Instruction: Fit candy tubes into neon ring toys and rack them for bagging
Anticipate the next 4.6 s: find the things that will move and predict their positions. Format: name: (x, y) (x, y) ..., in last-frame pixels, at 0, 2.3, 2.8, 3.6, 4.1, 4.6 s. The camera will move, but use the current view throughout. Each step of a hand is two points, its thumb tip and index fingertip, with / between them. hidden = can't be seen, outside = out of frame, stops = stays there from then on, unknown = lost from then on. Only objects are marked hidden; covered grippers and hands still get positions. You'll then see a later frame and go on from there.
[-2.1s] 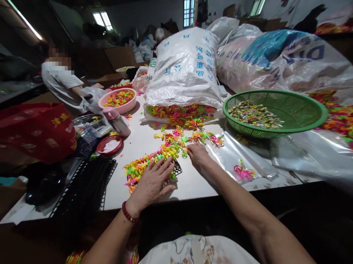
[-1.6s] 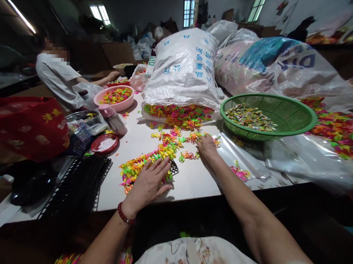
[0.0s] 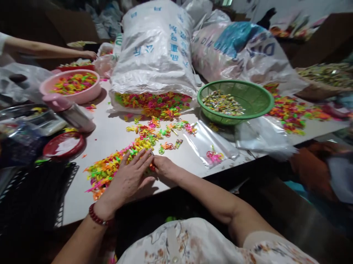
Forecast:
black rack of neon ring toys: (117, 167) hidden (119, 168) (119, 165) (120, 165) (122, 161)
pink ring toy with candy tube: (214, 156) (158, 162) hidden hidden hidden hidden
red-pink ring toy with candy tube: (190, 129) (190, 129) (191, 130) (181, 140) (171, 145) (163, 154)
right hand: (151, 167)/(148, 166) (162, 161)/(160, 160) (193, 131)/(193, 131) (187, 140)/(185, 141) (169, 152)/(170, 149) (157, 157)/(160, 158)

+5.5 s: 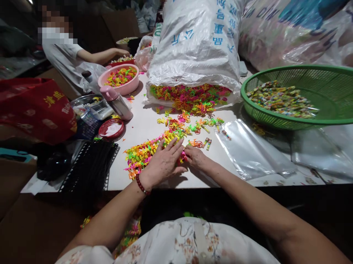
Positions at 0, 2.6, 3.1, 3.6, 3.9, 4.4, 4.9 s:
black rack of neon ring toys: (153, 153) (166, 165) (168, 166) stops
clear plastic bag: hidden (253, 150) (252, 152) (248, 148) (268, 142) (348, 113) (280, 172)
left hand: (187, 171)/(187, 147) (134, 185)/(144, 175) unknown
right hand: (184, 157)/(183, 161) (237, 151)/(242, 148) (245, 149)/(246, 151) (265, 131)/(259, 130) (274, 108)/(276, 111) outside (240, 166)/(233, 159)

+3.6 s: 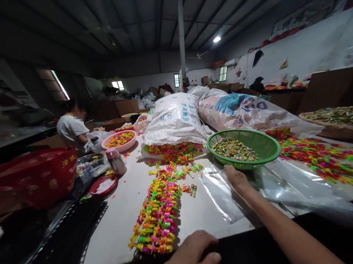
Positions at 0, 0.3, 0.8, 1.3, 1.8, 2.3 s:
clear plastic bag: (223, 189) (232, 181) (253, 157) (222, 195) (232, 207) (222, 206)
left hand: (216, 258)/(218, 243) (242, 237)/(231, 209) (243, 225)/(233, 206) (202, 187)/(209, 194) (206, 205)/(206, 214) (212, 230)/(205, 233)
right hand: (228, 172)/(225, 172) (225, 156)/(227, 158) (240, 112)/(250, 117) (206, 198)/(203, 195) (207, 211)/(208, 207) (227, 201)/(232, 209)

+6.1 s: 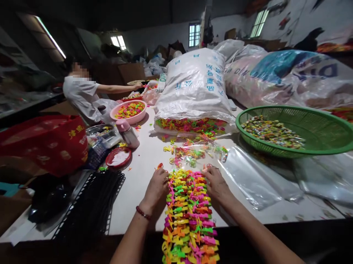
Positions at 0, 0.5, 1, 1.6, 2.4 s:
black rack of neon ring toys: (189, 216) (188, 203) (187, 192) (188, 214) (189, 214)
clear plastic bag: (190, 158) (190, 157) (190, 155) (189, 153) (187, 168)

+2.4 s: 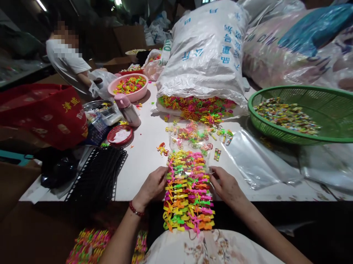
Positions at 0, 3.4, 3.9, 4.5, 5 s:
black rack of neon ring toys: (188, 191) (193, 173) stops
clear plastic bag: (189, 150) (194, 167) stops
white paper label: hidden hidden hidden (113, 129) (147, 172)
left hand: (167, 176)/(171, 174) (129, 132)/(126, 130) (122, 129)/(119, 129) (120, 128)/(115, 128) (145, 163)/(145, 166)

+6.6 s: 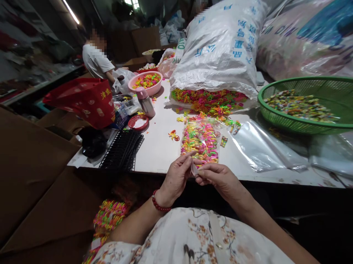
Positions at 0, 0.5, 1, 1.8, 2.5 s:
white paper label: (194, 169) (201, 157) (208, 181) (198, 172) (196, 146)
white paper label: hidden (190, 167) (143, 117) hidden hidden
left hand: (191, 156)/(197, 151) (189, 155)/(193, 152) (152, 115)/(146, 110) (191, 154)/(193, 155) (195, 162)/(199, 155)
right hand: (199, 171)/(198, 173) (208, 158)/(208, 159) (224, 189)/(216, 185) (210, 191)/(200, 179) (198, 167)/(194, 152)

